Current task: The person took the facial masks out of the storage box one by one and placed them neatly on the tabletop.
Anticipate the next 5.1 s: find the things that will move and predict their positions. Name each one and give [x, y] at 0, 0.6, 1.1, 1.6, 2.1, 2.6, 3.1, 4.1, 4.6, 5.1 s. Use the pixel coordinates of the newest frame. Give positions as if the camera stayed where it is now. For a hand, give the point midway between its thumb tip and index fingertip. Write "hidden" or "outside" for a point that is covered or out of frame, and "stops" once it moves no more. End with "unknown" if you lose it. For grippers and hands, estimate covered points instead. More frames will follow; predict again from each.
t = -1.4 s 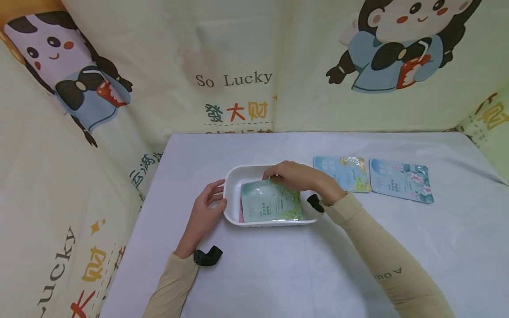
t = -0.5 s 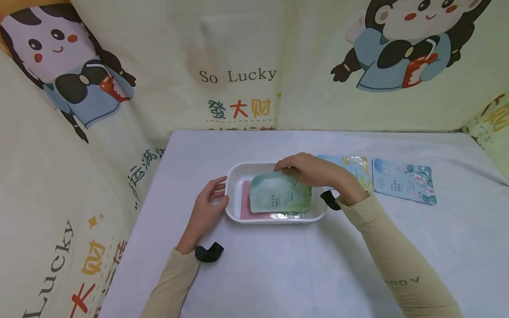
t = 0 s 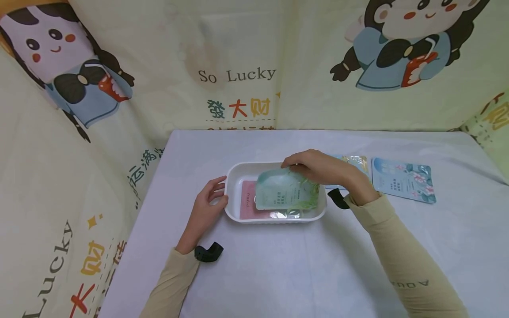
green facial mask packet: [286, 190] [295, 186] [307, 184] [322, 185] [337, 186] [345, 190] [354, 197] [359, 208] [356, 211] [353, 210]
right hand: [287, 171] [297, 168] [309, 165] [325, 166] [340, 167] [349, 171] [356, 178] [360, 190] [353, 192] [349, 193]

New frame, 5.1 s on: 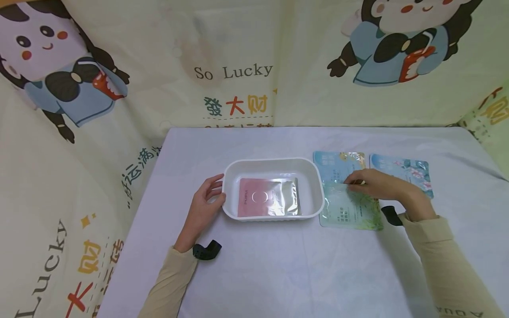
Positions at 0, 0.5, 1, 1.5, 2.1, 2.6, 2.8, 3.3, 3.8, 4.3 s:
right hand: [347, 190] [348, 185] [342, 175] [330, 170] [312, 172] [298, 175] [292, 176] [280, 180] [273, 182] [270, 186]

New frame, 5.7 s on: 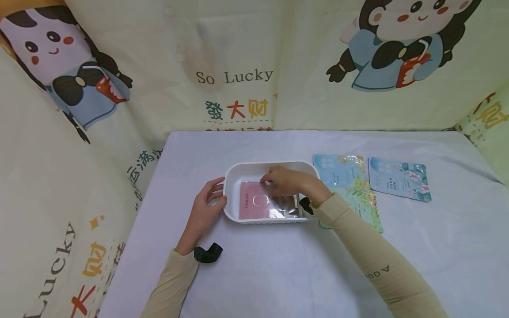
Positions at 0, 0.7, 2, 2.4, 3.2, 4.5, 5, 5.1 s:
pink and silver facial mask packet: [270, 201] [270, 201] [271, 200] [271, 200] [275, 197] [307, 182] [324, 182] [327, 182]
right hand: [264, 190] [267, 189] [268, 184] [266, 184] [271, 179] [304, 163] [321, 163] [324, 164]

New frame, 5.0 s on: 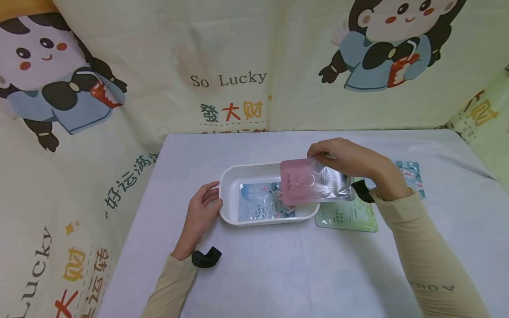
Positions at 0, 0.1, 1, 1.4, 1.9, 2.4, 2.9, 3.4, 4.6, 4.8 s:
pink and silver facial mask packet: [317, 181] [320, 181] [345, 187] [355, 189] [365, 192] [378, 195] [387, 201] [398, 206] [406, 212] [405, 212]
right hand: [314, 163] [317, 164] [343, 168] [353, 171] [364, 173] [376, 177] [386, 182] [394, 186] [401, 194] [401, 194]

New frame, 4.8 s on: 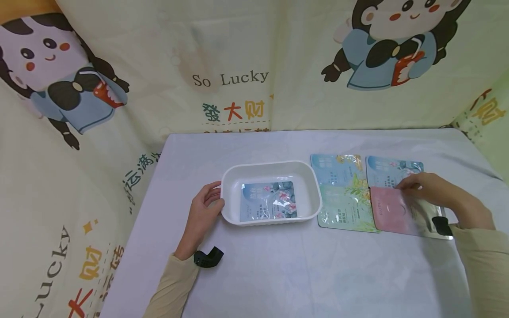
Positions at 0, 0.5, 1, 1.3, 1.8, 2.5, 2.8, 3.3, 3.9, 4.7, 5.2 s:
right hand: [405, 194] [406, 197] [404, 192] [397, 186] [383, 178] [359, 173] [347, 173] [324, 171] [301, 173] [281, 180] [270, 184]

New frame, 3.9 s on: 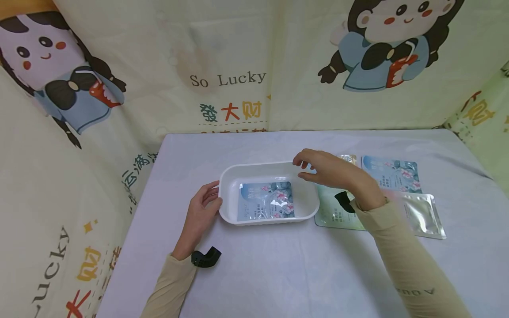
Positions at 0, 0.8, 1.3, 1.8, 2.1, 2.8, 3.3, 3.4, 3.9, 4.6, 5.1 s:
right hand: [298, 172] [279, 180] [268, 184] [260, 187] [260, 189] [259, 191] [258, 190] [259, 190] [257, 188] [253, 185] [256, 181]

